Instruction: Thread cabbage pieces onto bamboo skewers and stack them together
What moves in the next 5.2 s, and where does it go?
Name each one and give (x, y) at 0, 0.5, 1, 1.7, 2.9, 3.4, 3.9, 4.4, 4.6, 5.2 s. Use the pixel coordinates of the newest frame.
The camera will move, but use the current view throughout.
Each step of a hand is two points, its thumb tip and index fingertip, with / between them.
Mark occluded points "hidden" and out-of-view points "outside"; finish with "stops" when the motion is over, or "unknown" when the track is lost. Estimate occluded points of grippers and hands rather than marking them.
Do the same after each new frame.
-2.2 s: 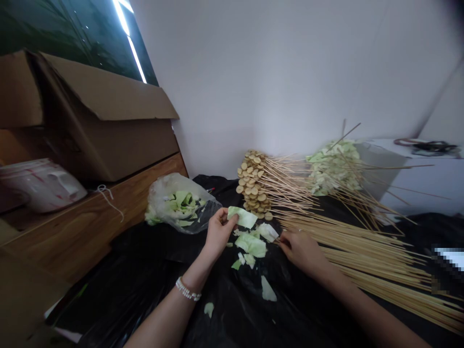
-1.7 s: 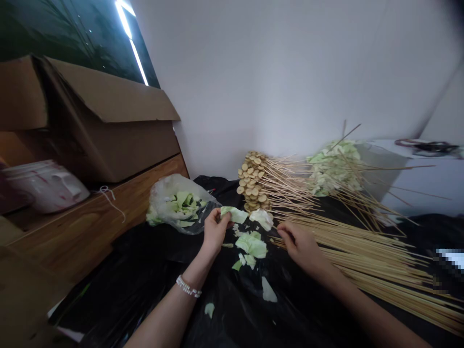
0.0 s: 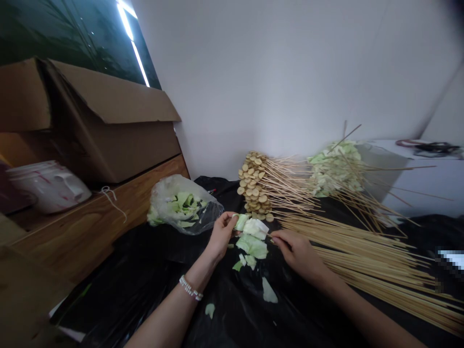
bamboo skewer with pale cabbage: (263, 233) (264, 230) (253, 229) (261, 233) (273, 222) (273, 222) (273, 222) (272, 222) (273, 222) (266, 233)
light green cabbage strip: (241, 221) (246, 218) (235, 217) (241, 220) (253, 207) (253, 208) (253, 208) (252, 208) (252, 208) (245, 220)
small cabbage scrap: hidden hidden hidden hidden hidden hidden hidden hidden (242, 231) (229, 208)
broad cabbage leaf piece: (255, 248) (255, 248) (255, 248) (255, 248) (247, 235) (247, 239) stops
left hand: (240, 216)/(238, 218) (242, 215)/(244, 214) (231, 208)/(233, 206) (245, 217)/(244, 209) (241, 226)/(241, 223) (251, 255)/(251, 253) (255, 240)/(257, 238) (254, 241)/(258, 241) (248, 229)/(249, 230) (229, 211)/(228, 210)
right hand: (275, 239)/(269, 240) (276, 237)/(270, 238) (273, 239)/(267, 242) (271, 240)/(264, 244) (282, 229)/(275, 229) (281, 230)/(275, 229) (281, 230)/(274, 229) (281, 230)/(275, 230) (282, 229)/(275, 229) (276, 238)/(269, 240)

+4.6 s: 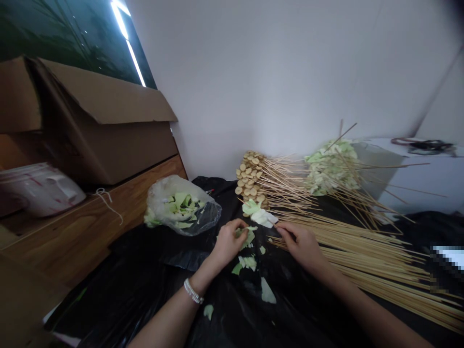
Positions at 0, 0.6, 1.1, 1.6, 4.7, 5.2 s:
bamboo skewer with pale cabbage: (270, 221) (264, 233) (265, 232) (264, 233) hidden hidden
light green cabbage strip: (250, 208) (242, 220) (243, 220) (244, 221) hidden hidden
small cabbage scrap: (240, 231) (226, 209) (231, 211) (238, 214) hidden hidden
left hand: (246, 229)/(247, 230) (227, 211)/(226, 210) (230, 213)/(229, 211) (235, 217)/(236, 214) stops
right hand: (279, 229)/(272, 229) (274, 237)/(267, 240) stops

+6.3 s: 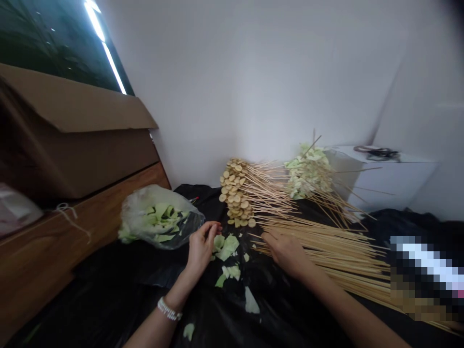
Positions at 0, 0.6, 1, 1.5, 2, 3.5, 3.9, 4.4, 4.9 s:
bamboo skewer: (261, 238) (258, 241) (257, 237) (255, 234) (252, 232) (249, 240) (249, 240) (250, 240) (251, 244)
broad cabbage leaf piece: (228, 247) (230, 245) (227, 232) (231, 231) (232, 234) (232, 234) (235, 234) (236, 235) (237, 240)
left hand: (217, 226)/(221, 227) (232, 252)/(233, 241) (223, 230)/(224, 230) (228, 232)/(227, 230) (231, 234)/(230, 228) (229, 233)/(226, 234) (232, 235)/(228, 236) (233, 237)/(234, 234) (235, 239)/(231, 235)
right hand: (270, 243)/(264, 242) (267, 246)/(262, 247) (267, 243)/(263, 244) (268, 244)/(257, 237) (265, 243)/(254, 230) (262, 249)/(251, 238) (264, 251)/(252, 238) (265, 250)/(253, 237) (263, 251)/(251, 244)

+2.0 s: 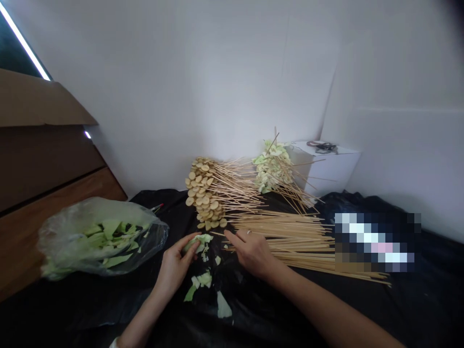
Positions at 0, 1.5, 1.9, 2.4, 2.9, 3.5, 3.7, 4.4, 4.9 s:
bamboo skewer: (223, 235) (219, 244) (220, 245) (221, 243) (223, 248) stops
broad cabbage leaf piece: (202, 241) (201, 241) (204, 241) (206, 242) (206, 247) stops
left hand: (200, 242)/(200, 235) (197, 241)/(194, 242) (200, 243)/(196, 244) (202, 245)/(204, 241) (204, 247)/(200, 243) (203, 245)/(204, 243) (202, 243)/(205, 242) stops
right hand: (236, 244)/(224, 232) (233, 252)/(222, 242) (235, 252)/(222, 242) (236, 251)/(224, 241) (234, 252)/(223, 248) (232, 248)/(222, 251) (232, 248)/(222, 251) (230, 250)/(220, 252) (228, 251)/(218, 254)

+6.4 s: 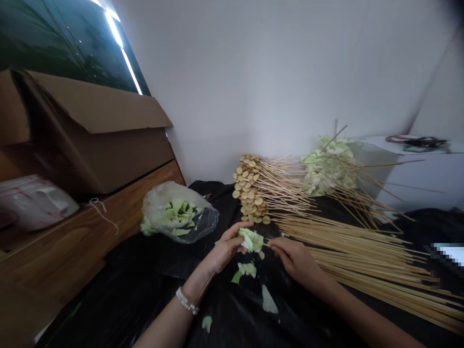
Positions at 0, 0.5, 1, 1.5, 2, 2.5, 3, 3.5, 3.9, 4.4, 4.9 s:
bamboo skewer: (266, 246) (266, 249) (275, 238) (274, 239) (272, 241) (272, 241) (271, 241) (271, 243) (270, 244) (269, 246) (274, 241)
broad cabbage leaf piece: (252, 241) (255, 246) (263, 232) (262, 233) (261, 234) (261, 235) (260, 236) (259, 238) (259, 240) (260, 245) (263, 235)
small pale cabbage piece: (248, 270) (248, 270) (248, 270) (251, 261) (242, 228) (244, 227) (244, 228) (245, 231) (247, 234) (251, 238) (253, 232)
left hand: (248, 240)/(253, 225) (254, 245)/(256, 227) (255, 251)/(252, 248) (255, 263)/(257, 261) (242, 230)/(241, 227) (245, 230)/(243, 227) (244, 229)/(241, 227) (245, 234)/(243, 231) (247, 237)/(244, 234) (251, 241)/(248, 237) (231, 231)/(236, 229)
right hand: (274, 247)/(266, 251) (272, 250)/(263, 254) (280, 241)/(271, 240) (279, 242)/(271, 241) (279, 244)/(268, 240) (279, 245)/(269, 240) (279, 246)/(268, 241) (279, 247)/(266, 243) (278, 248)/(266, 246) (276, 250)/(264, 249) (281, 244)/(272, 241)

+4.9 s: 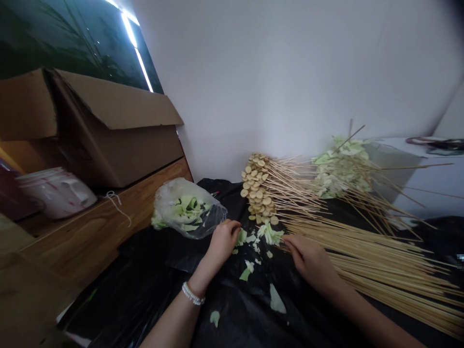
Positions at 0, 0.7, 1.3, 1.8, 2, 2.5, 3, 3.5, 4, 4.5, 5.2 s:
bamboo skewer: (283, 241) (283, 232) (276, 237) (276, 239) (276, 240) (275, 242) (276, 243) (274, 243) (270, 240) (269, 241) (278, 240)
broad cabbage leaf piece: (272, 234) (272, 224) (264, 232) (264, 233) (265, 234) (263, 236) (263, 237) (262, 238) (252, 231) (253, 232) (264, 231)
small pale cabbage piece: (262, 231) (263, 221) hidden hidden hidden hidden hidden hidden hidden hidden hidden
green cabbage leaf piece: (241, 237) (241, 227) (245, 222) (246, 222) (249, 224) (246, 224) (249, 226) (249, 223) (236, 217) (234, 223) (239, 213)
left hand: (239, 229)/(244, 227) (237, 222)/(236, 223) (242, 219)/(236, 221) (247, 222)/(244, 222) (252, 225)/(248, 225) (244, 221)/(244, 224) (249, 223)/(248, 226) (251, 223)/(256, 224) (241, 217)/(246, 218) (247, 220)/(263, 226) (239, 217)/(236, 217)
right hand: (290, 244)/(280, 241) (291, 242)/(280, 233) (291, 249)/(275, 237) (292, 250)/(275, 239) (291, 251)/(274, 240) (287, 249)/(273, 241) (285, 249)/(273, 246) (283, 249)/(271, 248) (283, 249)/(271, 246) (282, 251)/(269, 246) (286, 245)/(276, 242)

